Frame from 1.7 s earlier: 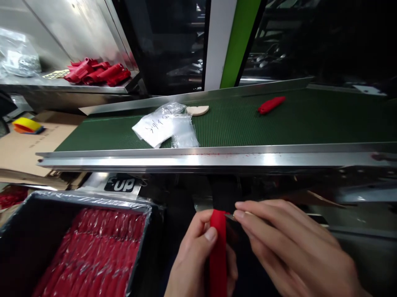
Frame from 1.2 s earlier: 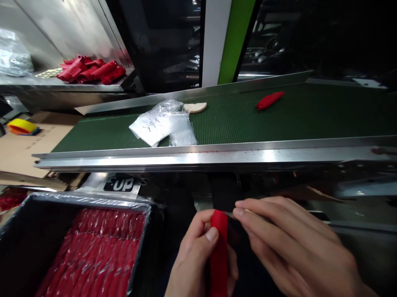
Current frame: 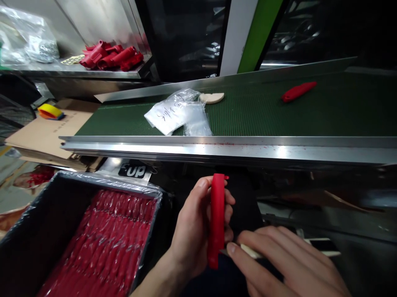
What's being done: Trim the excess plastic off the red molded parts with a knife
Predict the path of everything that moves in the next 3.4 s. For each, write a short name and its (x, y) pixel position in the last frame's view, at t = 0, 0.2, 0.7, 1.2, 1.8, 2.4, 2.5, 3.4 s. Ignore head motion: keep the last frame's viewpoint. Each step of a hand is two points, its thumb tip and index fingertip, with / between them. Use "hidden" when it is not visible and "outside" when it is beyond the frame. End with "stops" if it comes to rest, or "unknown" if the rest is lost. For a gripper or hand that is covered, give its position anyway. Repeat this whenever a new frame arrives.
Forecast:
red molded plastic part: (216, 219) (211, 213) (221, 229) (222, 229) (220, 229) (220, 232) (220, 232) (233, 241)
trimming knife with pale handle: (263, 244) (260, 249) (266, 205) (268, 206) (260, 198) (252, 209) (252, 210) (261, 196)
left hand: (206, 179)/(225, 183) (205, 177)/(218, 181) (247, 228)/(229, 210) (250, 228)/(229, 210) (242, 228)/(231, 212) (233, 231)/(235, 214) (234, 232)/(236, 213) (240, 252)/(243, 229)

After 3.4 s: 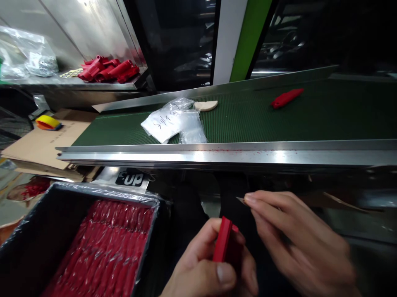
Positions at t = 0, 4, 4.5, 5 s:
red molded plastic part: (226, 252) (228, 116) stops
red molded plastic part: (287, 98) hidden (285, 106) (226, 210)
trimming knife with pale handle: (253, 204) hidden hidden (258, 210)

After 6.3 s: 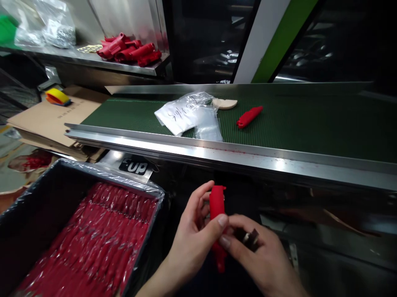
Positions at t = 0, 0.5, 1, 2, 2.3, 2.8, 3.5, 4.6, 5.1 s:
red molded plastic part: (218, 224) (214, 242) (212, 249) (216, 257) (214, 255) (206, 234) (207, 248) (214, 254) (214, 256)
trimming knife with pale handle: (251, 239) (246, 253) (248, 211) (245, 219) (247, 229) (240, 262) (247, 221) (252, 222) (252, 224)
left hand: (226, 213)/(214, 185) (201, 190)/(219, 207) (209, 207)/(219, 212) (215, 220)/(225, 229) (206, 211)/(222, 220) (198, 192)/(218, 197) (223, 222)/(217, 212) (214, 231)/(235, 229) (217, 232)/(237, 234)
right hand: (217, 235)/(215, 232) (216, 250)/(215, 251) (242, 226)/(236, 206) (252, 231)/(232, 218) (250, 241)/(228, 230) (242, 266)/(222, 263) (255, 235)/(236, 222) (254, 239)/(235, 225) (256, 240)/(236, 225)

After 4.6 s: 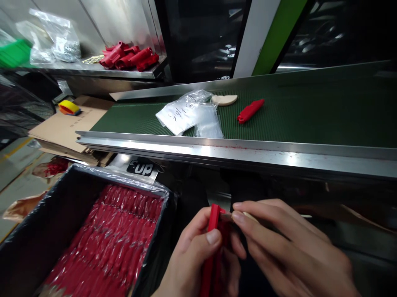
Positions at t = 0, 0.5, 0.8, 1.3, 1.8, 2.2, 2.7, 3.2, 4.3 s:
red molded plastic part: (212, 249) (212, 251) (214, 253) (227, 259) (217, 273) (232, 283) (214, 273) (227, 256) (205, 215)
trimming knife with pale handle: (251, 218) (251, 219) (254, 223) (260, 202) (276, 218) (278, 211) (282, 240) (297, 221) (237, 256)
left hand: (212, 227)/(233, 225) (215, 228)/(235, 230) (215, 232)/(236, 231) (221, 251)/(248, 250) (212, 235)/(230, 263) (225, 254)/outside (215, 235)/(228, 258) (235, 241)/(237, 222) (195, 183)/(209, 172)
right hand: (254, 235)/(232, 221) (257, 236)/(234, 221) (258, 240)/(237, 226) (270, 221)/(254, 209) (263, 233)/(241, 232) (272, 224)/(254, 216) (241, 235)/(233, 225) (260, 203)/(260, 222) (237, 265)/(215, 260)

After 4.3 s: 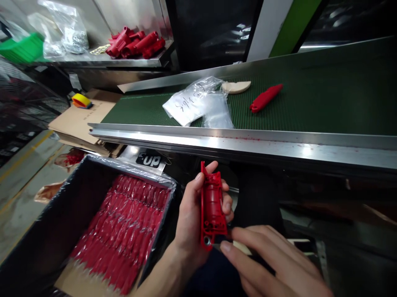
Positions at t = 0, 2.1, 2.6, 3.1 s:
red molded plastic part: (212, 206) hidden (175, 197) (169, 176)
trimming knife with pale handle: (247, 250) (340, 113) (314, 108) (314, 108)
small clear plastic bag: (217, 113) (217, 113) (217, 113) (208, 116)
right hand: (245, 258)/(222, 251) (320, 118)/(311, 112) (214, 124)/(218, 123) (207, 103)/(211, 113)

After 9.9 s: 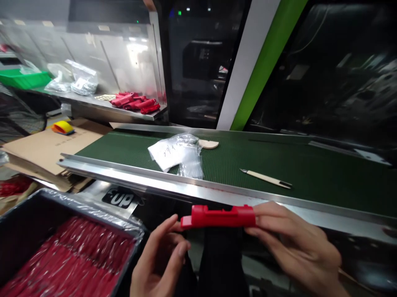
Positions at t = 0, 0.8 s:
red molded plastic part: (220, 217) (186, 240)
left hand: (183, 240)/(175, 221) (157, 246)/(159, 240)
right hand: (253, 231)/(254, 229) (213, 249)/(207, 245)

